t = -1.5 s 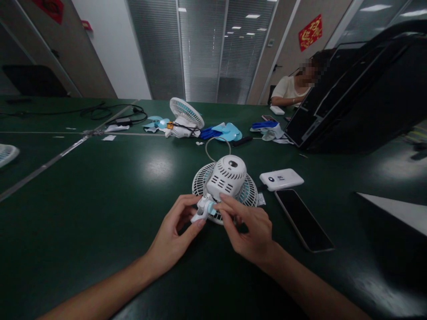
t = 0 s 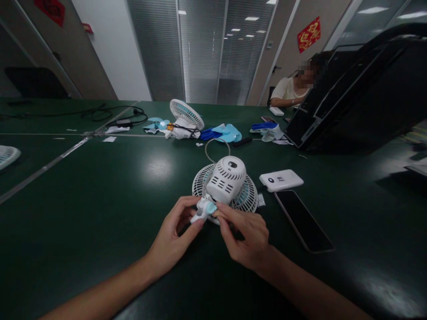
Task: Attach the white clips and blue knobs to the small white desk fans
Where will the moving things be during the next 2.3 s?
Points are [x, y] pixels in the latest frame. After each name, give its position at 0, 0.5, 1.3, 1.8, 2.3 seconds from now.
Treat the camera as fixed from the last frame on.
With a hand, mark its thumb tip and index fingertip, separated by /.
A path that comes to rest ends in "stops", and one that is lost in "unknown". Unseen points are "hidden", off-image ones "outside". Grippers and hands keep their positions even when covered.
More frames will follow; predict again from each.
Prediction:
right hand: [225, 220]/[219, 205] [228, 218]/[224, 201] [227, 215]/[223, 198] [224, 218]/[219, 204] [226, 212]/[221, 194]

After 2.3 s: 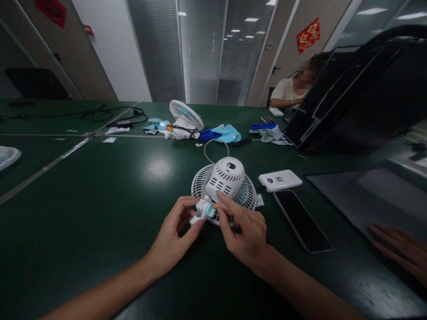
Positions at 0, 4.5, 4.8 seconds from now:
small white desk fan: hidden [154, 151] [199, 173]
left hand: [202, 221]/[202, 205] [139, 167]/[136, 171] [180, 192]/[179, 195]
right hand: [224, 212]/[219, 194] [236, 220]/[224, 213] [203, 232]/[192, 221]

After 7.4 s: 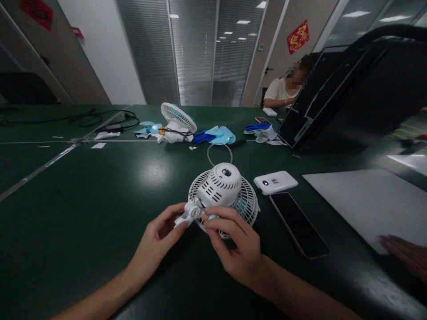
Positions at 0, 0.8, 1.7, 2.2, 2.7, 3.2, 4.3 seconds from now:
white plastic clip: [189, 214] [191, 217] [192, 220] stops
light blue knob: [211, 218] [205, 215] [200, 217] [202, 218] [202, 220] stops
left hand: [188, 221]/[192, 208] [187, 224]/[191, 210] [192, 231]/[195, 210] [193, 235]/[197, 215] stops
right hand: [215, 233]/[207, 225] [211, 229]/[200, 221] [214, 228]/[197, 223] [208, 225]/[210, 228] [212, 229]/[205, 221] [217, 227]/[206, 223] [217, 226]/[212, 221]

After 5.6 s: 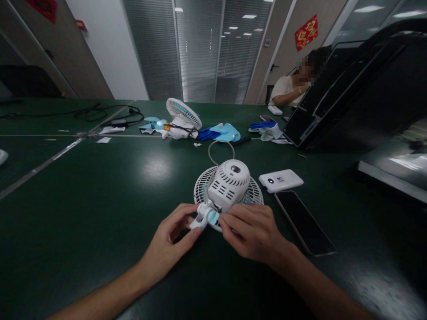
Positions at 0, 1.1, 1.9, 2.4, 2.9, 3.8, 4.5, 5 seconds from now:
right hand: [224, 225]/[221, 225] [222, 224]/[217, 226] [224, 220]/[221, 224] [220, 225]/[213, 224] [219, 221]/[215, 218] [219, 222]/[212, 214] [219, 218]/[223, 230] [224, 213]/[229, 230]

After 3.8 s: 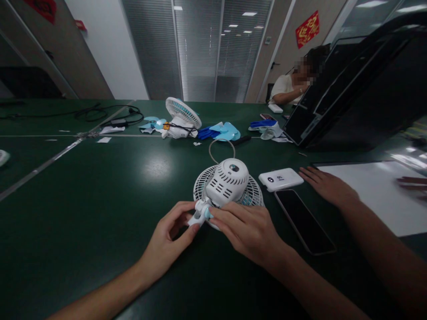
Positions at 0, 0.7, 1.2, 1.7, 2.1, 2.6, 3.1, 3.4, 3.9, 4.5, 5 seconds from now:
left hand: [198, 225]/[202, 208] [200, 229]/[205, 213] [201, 229]/[205, 212] [200, 226]/[204, 210] [201, 228]/[204, 210] [199, 226]/[203, 210] [198, 227]/[203, 211] [199, 227]/[203, 210] [203, 232]/[203, 214] [204, 232]/[204, 214] [201, 229]/[203, 210]
right hand: [218, 221]/[210, 212] [217, 216]/[222, 228] [222, 212]/[227, 228] [218, 222]/[223, 236] [217, 220]/[221, 234] [218, 223]/[210, 217] [220, 220]/[213, 216] [217, 219]/[215, 219] [215, 220]/[216, 227] [213, 215]/[209, 232] [213, 222]/[215, 217]

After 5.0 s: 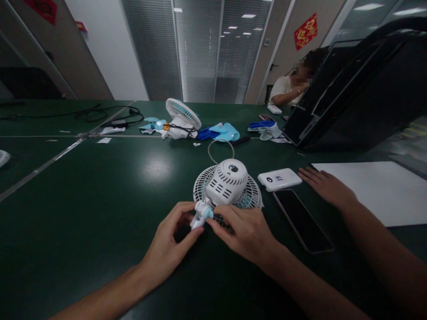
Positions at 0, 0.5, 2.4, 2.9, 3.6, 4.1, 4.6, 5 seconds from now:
small white desk fan: hidden hidden hidden hidden [133, 151] [210, 184] [224, 192] [224, 192]
white plastic clip: hidden hidden hidden hidden hidden [175, 211] [186, 227] [182, 219]
light blue knob: hidden hidden hidden [105, 175] [115, 189] hidden hidden hidden
right hand: [212, 222]/[214, 217] [212, 221]/[215, 220] [211, 222]/[215, 233] [211, 221]/[216, 233] [209, 223]/[214, 235] [200, 246]/[194, 236] [186, 279]/[179, 254] [185, 281]/[179, 266]

